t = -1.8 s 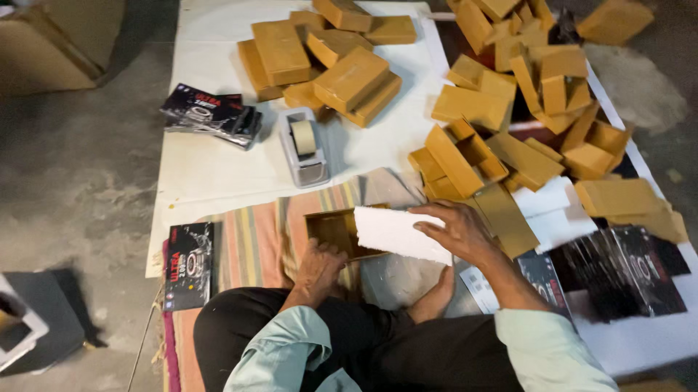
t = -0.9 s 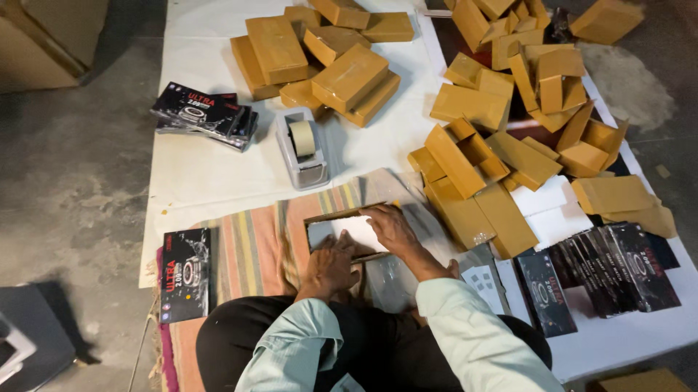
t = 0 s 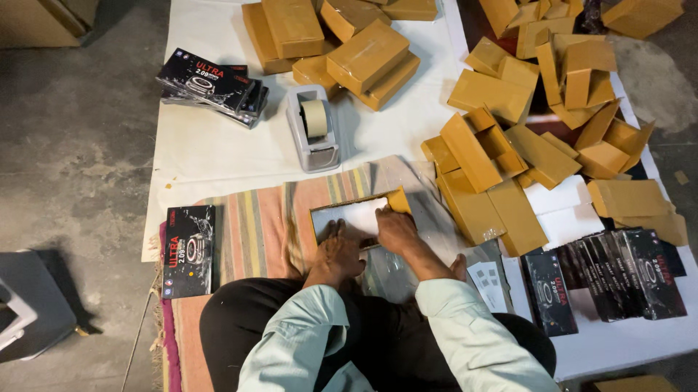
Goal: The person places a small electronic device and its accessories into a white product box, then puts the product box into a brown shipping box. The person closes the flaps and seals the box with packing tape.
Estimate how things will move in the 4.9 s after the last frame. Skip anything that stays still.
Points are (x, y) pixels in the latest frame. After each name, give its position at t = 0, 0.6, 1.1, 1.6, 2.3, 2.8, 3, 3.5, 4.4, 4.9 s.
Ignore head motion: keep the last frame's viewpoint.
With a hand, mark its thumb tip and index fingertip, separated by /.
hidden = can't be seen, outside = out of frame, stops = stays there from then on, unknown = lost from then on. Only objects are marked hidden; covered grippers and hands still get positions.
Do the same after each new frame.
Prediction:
white foam sheet: (350, 219) (350, 221) (342, 206) (344, 213) (343, 216) (345, 210) (338, 209) (355, 204) (345, 207) (345, 207)
open brown shipping box: (358, 220) (357, 221) (346, 210) (347, 217) (343, 218) (342, 212) (336, 211) (350, 205) (353, 219) (353, 219)
black smartwatch box lid: (551, 292) (551, 292) (551, 292) (551, 292) (551, 292) (551, 292) (551, 292) (551, 292) (549, 283) (569, 266)
left hand: (363, 266)/(358, 240) (359, 263)/(350, 248) (347, 247)/(338, 240) (357, 249)/(356, 243) (347, 227)/(330, 195) (344, 228)/(332, 199) (338, 231)/(332, 214) (347, 213)/(342, 203) (394, 296)/(379, 300) (396, 296)/(388, 290)
right hand: (385, 227)/(381, 219) (379, 228)/(379, 213) (351, 259)/(358, 216) (360, 260)/(362, 225) (351, 268)/(363, 239) (349, 262)/(360, 233) (348, 259)/(354, 229) (357, 248)/(356, 221) (528, 292)/(572, 273) (549, 266)/(577, 238)

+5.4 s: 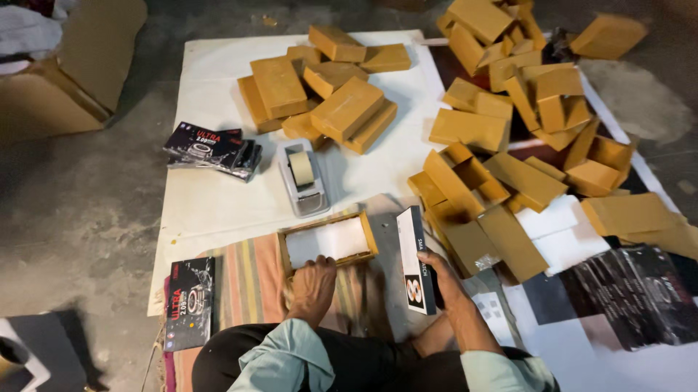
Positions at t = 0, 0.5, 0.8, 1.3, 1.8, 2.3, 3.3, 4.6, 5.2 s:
black smartwatch box lid: (422, 259) (414, 247) (391, 246) (356, 245) (359, 247) (390, 245) (374, 257) (364, 272) (360, 262)
white product box tray: (410, 261) (400, 257) (395, 259) (368, 250) (367, 250) (393, 258) (391, 266) (375, 273) (380, 265)
left hand: (325, 275)/(325, 270) (326, 265)/(327, 265) (369, 261)/(354, 264) (368, 253)/(362, 255) (365, 256)/(362, 264) (400, 253)/(374, 214) (391, 254)/(358, 220) (381, 238)/(338, 219) (368, 233)/(338, 218)
right hand: (422, 255)/(408, 264) (421, 246)/(386, 248) (426, 255)/(404, 259) (377, 264)/(385, 235) (370, 275)/(380, 236) (391, 264)/(374, 245) (387, 259)/(364, 261) (372, 275)/(360, 251) (391, 258)/(365, 248)

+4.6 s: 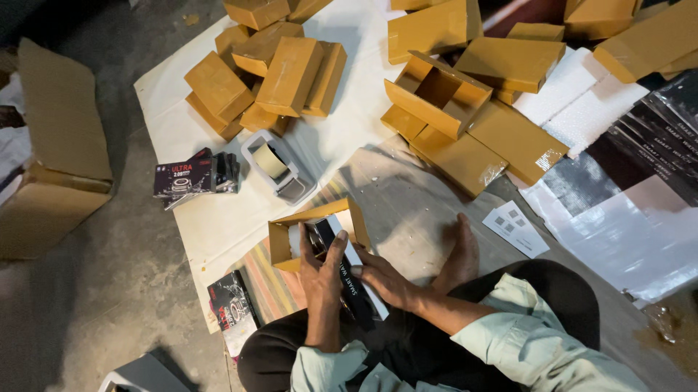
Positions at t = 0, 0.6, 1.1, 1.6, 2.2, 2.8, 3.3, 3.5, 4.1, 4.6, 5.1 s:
black smartwatch box lid: (345, 272) (336, 265) (330, 278) (316, 282) (328, 282) (321, 276) (324, 277) (321, 278) (285, 276) stops
white product box tray: (359, 267) (360, 257) (349, 262) (345, 265) (354, 262) (378, 217) (362, 240) (356, 244) (324, 276) stops
smartwatch body: hidden (373, 293) (371, 294) (376, 286) (381, 286) (398, 250) (388, 267) (381, 272) (354, 300) (350, 299) (337, 304)
white folded paper leaflet: hidden hidden (340, 262) (337, 268) (344, 266) (368, 218) (353, 243) (346, 246) (314, 277) stops
left hand: (341, 238)/(304, 226) (330, 235)/(309, 221) (322, 242)/(309, 226) (304, 250)/(297, 242) (312, 246)/(314, 232) (335, 258)/(276, 255) (335, 258)/(285, 249) (315, 270)/(305, 260) (307, 275)/(320, 265) stops
right hand: (357, 270)/(345, 244) (362, 252)/(342, 243) (357, 255)/(346, 248) (359, 253)/(351, 243) (366, 249)/(356, 230) (398, 211)/(391, 191) (379, 230)/(371, 212) (374, 235)/(365, 215) (343, 267)/(327, 254) (345, 324)/(323, 292) (348, 326)/(326, 293)

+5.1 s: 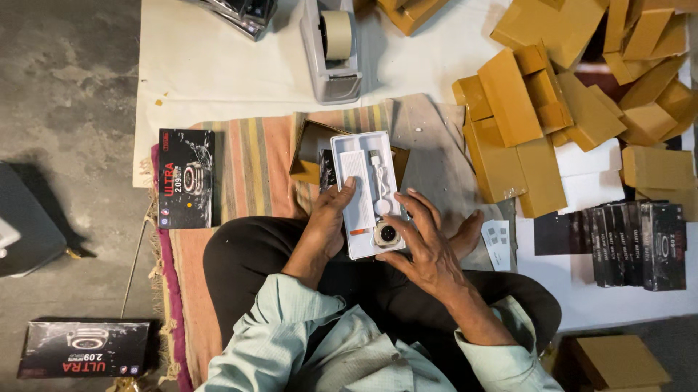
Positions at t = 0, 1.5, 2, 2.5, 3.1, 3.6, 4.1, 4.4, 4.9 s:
smartwatch body: (387, 233) (391, 241) (393, 233) (395, 231) (414, 219) (427, 217) (421, 222) (410, 230) (427, 228)
left hand: (349, 180)/(365, 185) (352, 181)/(372, 185) (352, 180)/(372, 182) (355, 182)/(373, 183) (357, 181)/(374, 187) (357, 181)/(373, 182) (358, 182)/(374, 184) (358, 182)/(374, 183) (383, 199)/(379, 182)
right hand: (382, 258)/(386, 218) (381, 261)/(388, 229) (397, 252)/(411, 216) (399, 251)/(405, 221) (429, 215)/(420, 217) (446, 212)/(434, 205) (434, 222)/(421, 207) (418, 232)/(417, 212) (422, 241)/(425, 212)

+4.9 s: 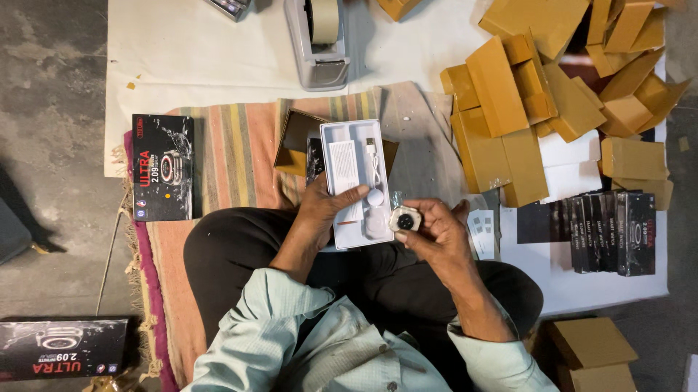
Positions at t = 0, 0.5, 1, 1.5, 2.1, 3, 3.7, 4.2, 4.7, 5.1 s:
smartwatch body: (406, 220) (377, 234) (370, 226) (372, 223) (376, 223) (374, 225) (377, 221) (377, 232) stops
white folded paper leaflet: (345, 181) (344, 182) (342, 180) (341, 181) (345, 181) (374, 174) (452, 174) (376, 189) (378, 186) (367, 175)
left hand: (363, 190)/(358, 172) (361, 198)/(356, 174) (359, 192)/(354, 173) (360, 193)/(354, 173) (351, 179)/(355, 169) (334, 174)/(348, 170) (350, 191)/(352, 174) (344, 180)/(355, 173) (343, 174)/(359, 172) (334, 169)/(356, 175)
right hand: (401, 234)/(404, 204) (389, 233)/(382, 220) (378, 222)/(373, 210) (370, 230)/(405, 181) (408, 222)/(401, 210) (381, 193)/(386, 187) (457, 193)/(459, 190) (387, 205)/(389, 204) (383, 200)/(391, 200) (355, 191)/(370, 189)

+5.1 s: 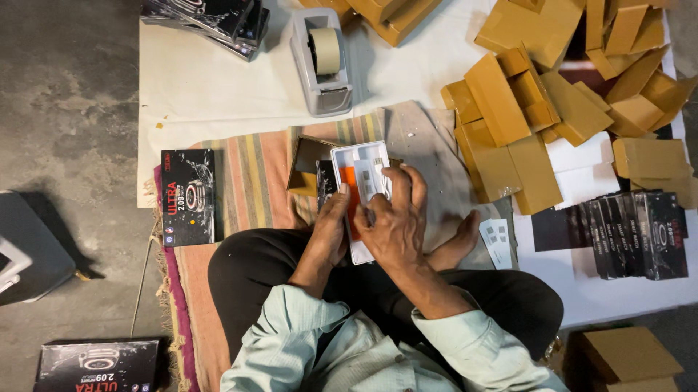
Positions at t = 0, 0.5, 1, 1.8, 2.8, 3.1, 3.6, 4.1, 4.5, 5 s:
black smartwatch box lid: (326, 182) (326, 182) (352, 193) (402, 215) (403, 218) (399, 219) (397, 222) (376, 239) (380, 239) (373, 246)
white product box tray: (365, 203) (364, 198) (361, 204) (360, 210) (379, 214) (374, 216) (377, 224) (360, 245) stops
white folded paper leaflet: (370, 191) (360, 190) (357, 196) (360, 199) (378, 205) (374, 207) hidden hidden hidden hidden
left hand: (342, 188)/(363, 191) (359, 196)/(361, 187) (357, 199)/(357, 189) (359, 205)/(365, 193) (349, 204)/(385, 200) (357, 208)/(392, 206) (374, 211)/(398, 208) (340, 197)/(360, 168) (350, 204)/(368, 182) (350, 213)/(360, 182)
right hand: (361, 206)/(374, 203) (410, 229)/(406, 217) (372, 240)/(370, 230) (435, 238)/(425, 227) (384, 267)/(422, 204) (381, 261)/(420, 204) (382, 257)/(410, 203) (373, 275)/(393, 214) (372, 273)/(389, 217) (377, 274)/(382, 223)

